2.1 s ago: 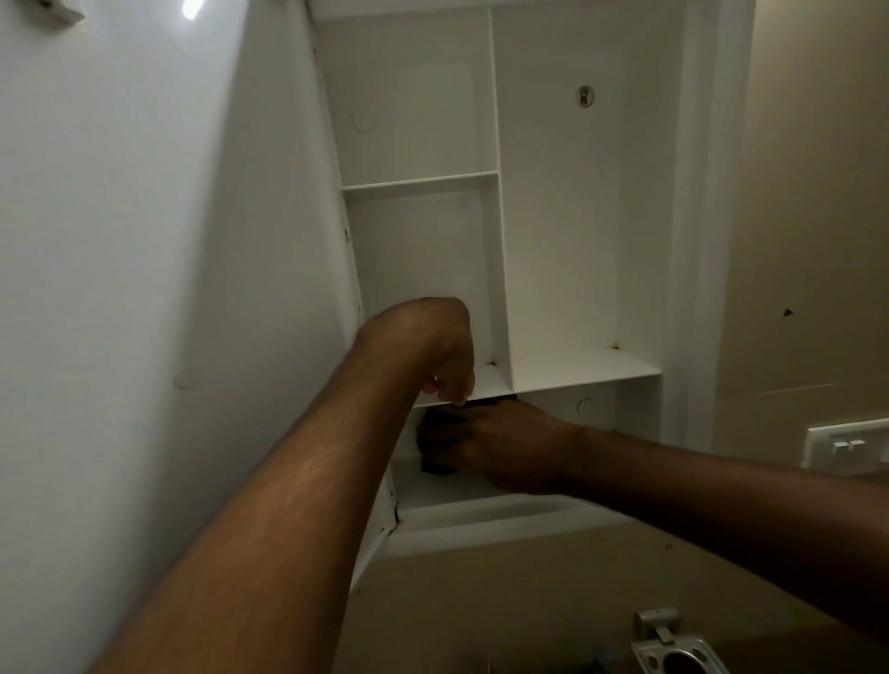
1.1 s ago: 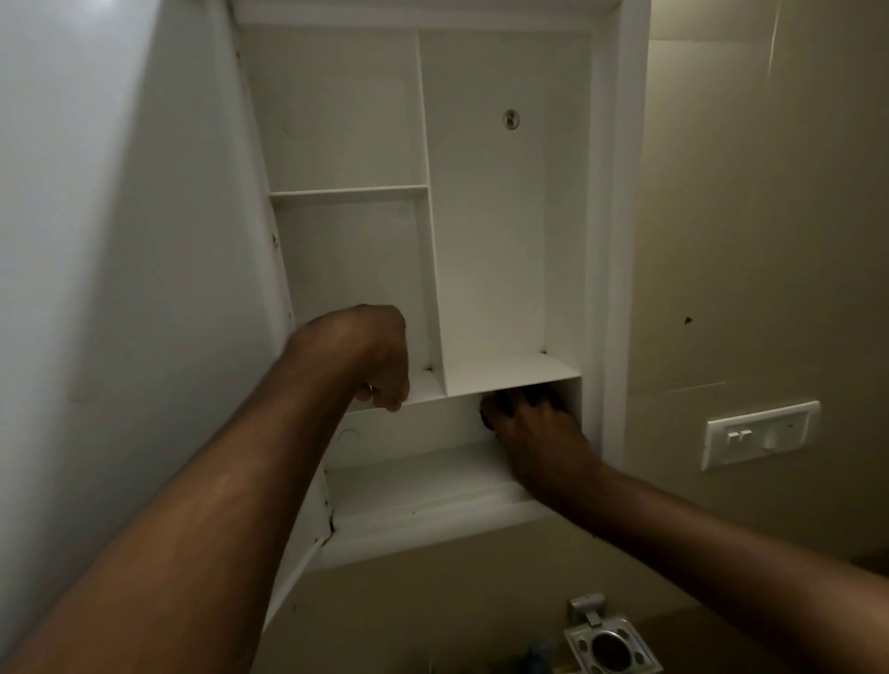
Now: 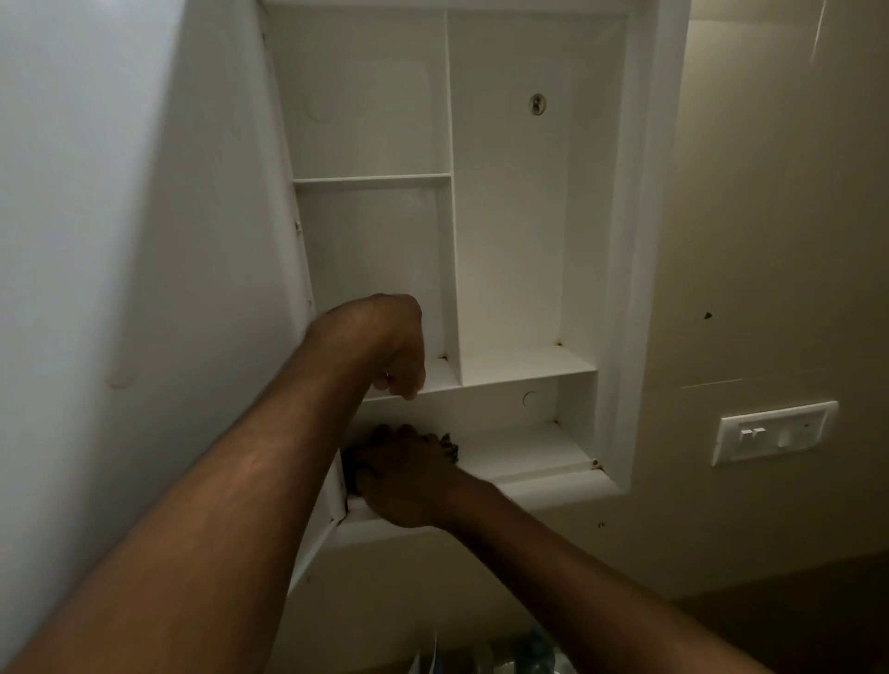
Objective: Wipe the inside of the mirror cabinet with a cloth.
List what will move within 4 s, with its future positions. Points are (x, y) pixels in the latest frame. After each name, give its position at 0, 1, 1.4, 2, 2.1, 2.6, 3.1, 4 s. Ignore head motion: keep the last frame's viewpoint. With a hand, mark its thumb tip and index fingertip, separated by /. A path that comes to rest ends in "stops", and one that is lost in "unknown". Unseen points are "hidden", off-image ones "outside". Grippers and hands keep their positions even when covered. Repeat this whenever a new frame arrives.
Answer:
dark striped cloth: (392, 453) (391, 470) (456, 432) (487, 443) (509, 427) (536, 474) (540, 419) (418, 477)
right hand: (355, 469)/(350, 461) (370, 482)/(350, 465) (455, 449)/(422, 437) (481, 452)/(470, 444) (501, 443)/(492, 430) (534, 485)/(533, 472) (518, 428)/(521, 435) (400, 514)/(356, 506)

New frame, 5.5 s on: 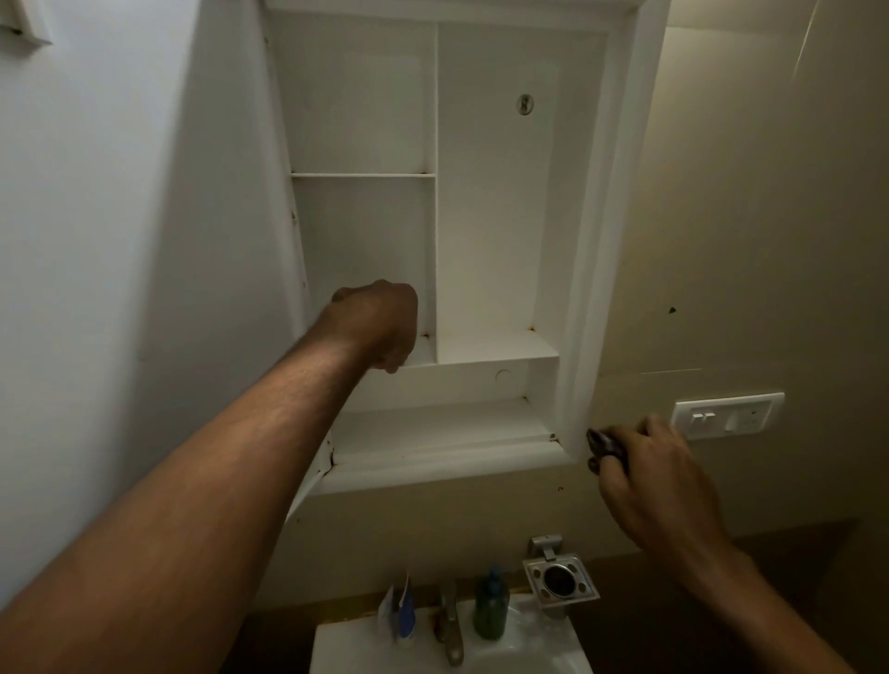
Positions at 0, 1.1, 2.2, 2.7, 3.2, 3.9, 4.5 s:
dark striped cloth: (606, 449) (316, 601) (581, 495) (470, 479) (397, 456) (600, 457) (650, 204)
left hand: (383, 366)/(379, 345) (388, 366)/(381, 344) (385, 362)/(390, 336) (389, 360)/(394, 349) (378, 350)/(389, 352) (394, 341)/(401, 334) (442, 249)/(435, 264)
right hand: (594, 455)/(590, 440) (329, 602)/(303, 589) (572, 486)/(574, 481) (470, 498)/(451, 476) (386, 511)/(371, 497) (587, 515)/(593, 498) (649, 232)/(635, 219)

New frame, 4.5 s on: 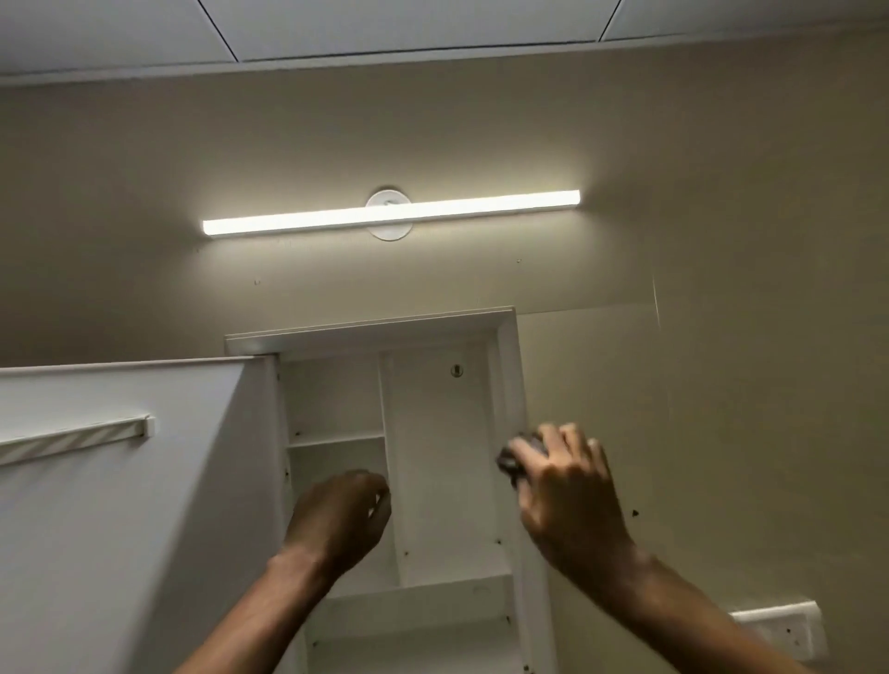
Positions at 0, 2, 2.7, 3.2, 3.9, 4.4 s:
dark striped cloth: (520, 456) hidden (342, 308) (447, 327) (530, 328) (478, 449)

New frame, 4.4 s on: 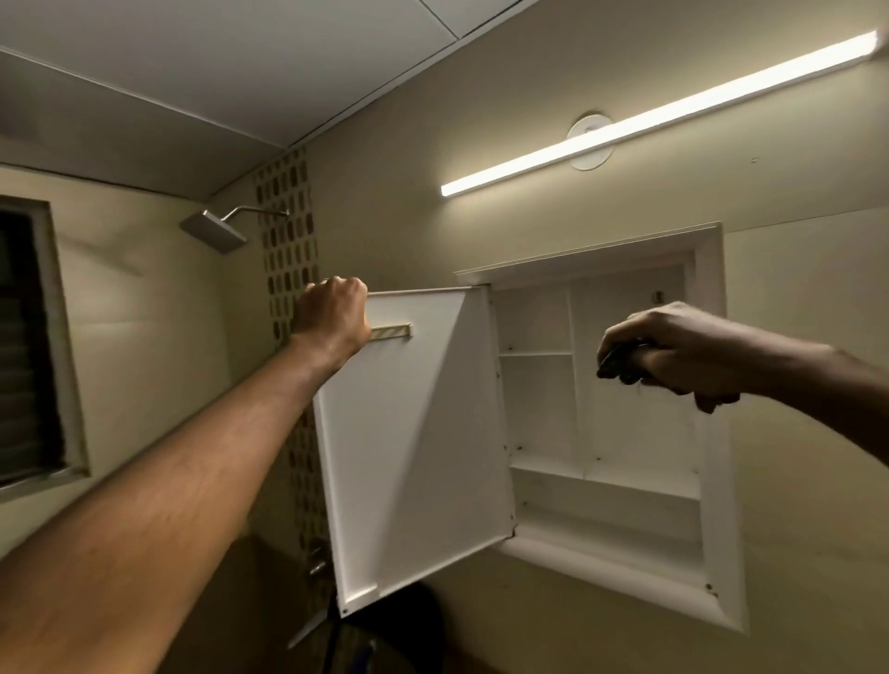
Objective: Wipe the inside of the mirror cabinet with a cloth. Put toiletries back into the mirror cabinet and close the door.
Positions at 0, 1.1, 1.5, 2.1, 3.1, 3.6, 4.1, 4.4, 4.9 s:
dark striped cloth: (632, 364) (243, 636) outside outside outside outside outside stops
left hand: (345, 312)/(355, 308) (220, 634)/(215, 633) outside outside outside outside (266, 630)/(269, 633) (236, 588)/(218, 599) (263, 589)/(269, 594)
right hand: (642, 352)/(601, 372) (264, 612)/(251, 618) (250, 660)/(236, 665) outside outside outside (268, 648)/(259, 636) (234, 621)/(230, 608) (273, 606)/(259, 595)

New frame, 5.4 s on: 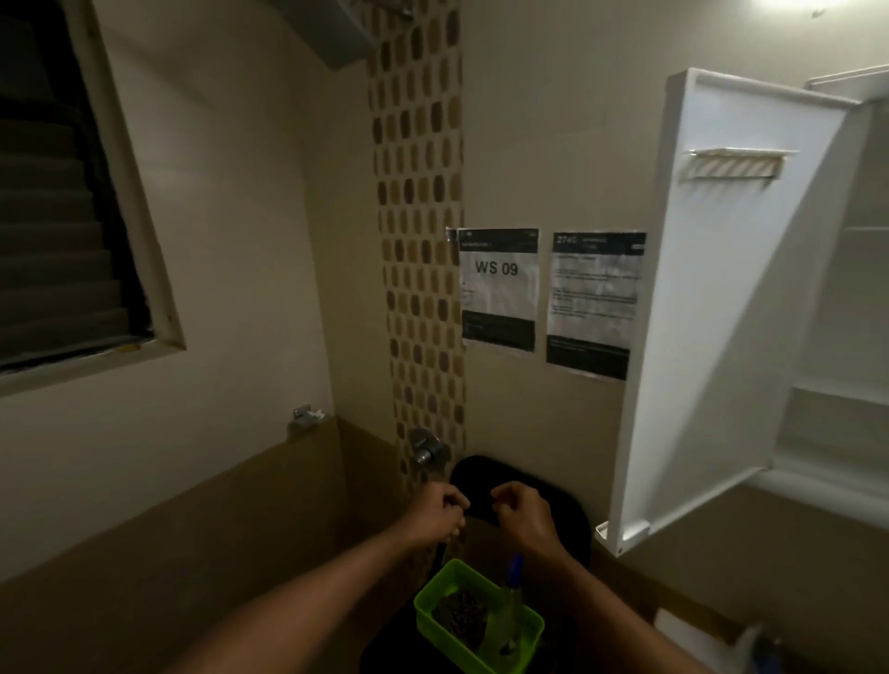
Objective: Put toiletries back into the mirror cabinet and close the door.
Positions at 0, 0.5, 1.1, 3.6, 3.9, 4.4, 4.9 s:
white tube: hidden (752, 653) (752, 653) (794, 618) (829, 602) outside (883, 345)
blue and white tube: (768, 657) (768, 657) (768, 657) (822, 620) (862, 599) outside outside
left hand: (449, 509)/(463, 509) (447, 536)/(457, 535) (483, 553)/(496, 548) (804, 589)/(791, 592) (839, 567)/(833, 572) outside outside
right hand: (503, 511)/(492, 499) (534, 552)/(525, 543) (583, 568)/(576, 557) (859, 620)/(844, 606) outside outside outside

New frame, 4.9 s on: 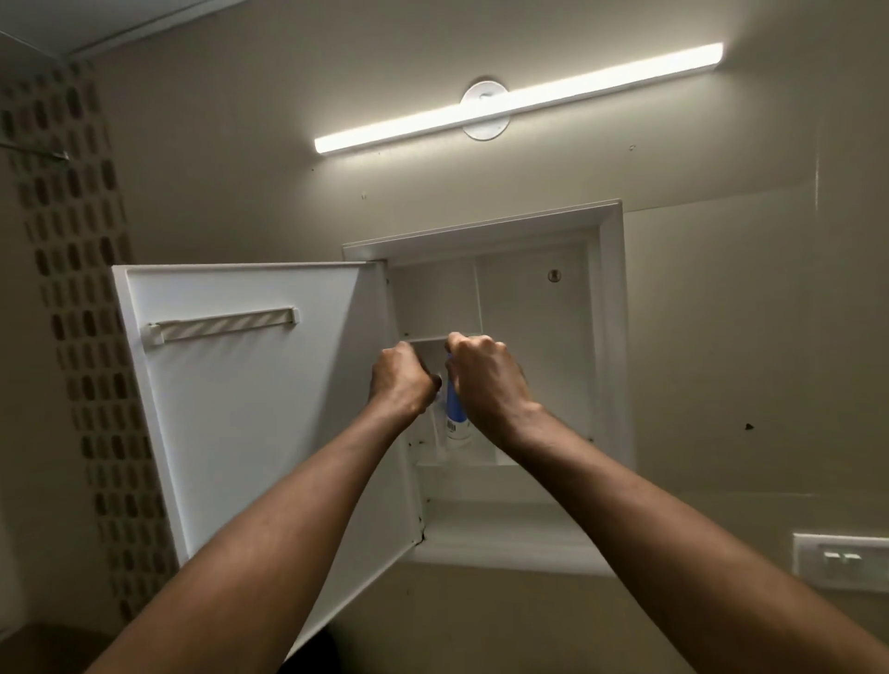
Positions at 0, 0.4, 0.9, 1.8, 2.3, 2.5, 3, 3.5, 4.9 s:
blue and white tube: (456, 407) (471, 417) (471, 419) (473, 410) (470, 398) stops
green soap pump bottle: outside outside outside outside outside outside outside outside (555, 424)
left hand: (429, 384)/(427, 384) (425, 385)/(428, 382) (430, 377)/(431, 373) (445, 368)/(439, 385) (526, 569)/(517, 573) (544, 646)/(541, 634) outside/(543, 672) outside (562, 411)/(550, 397)
right hand: (460, 359)/(456, 358) (473, 388)/(466, 381) (461, 394)/(460, 380) (470, 398)/(470, 400) (529, 573)/(527, 570) (558, 665)/(560, 667) outside/(588, 669) outside (539, 348)/(531, 339)

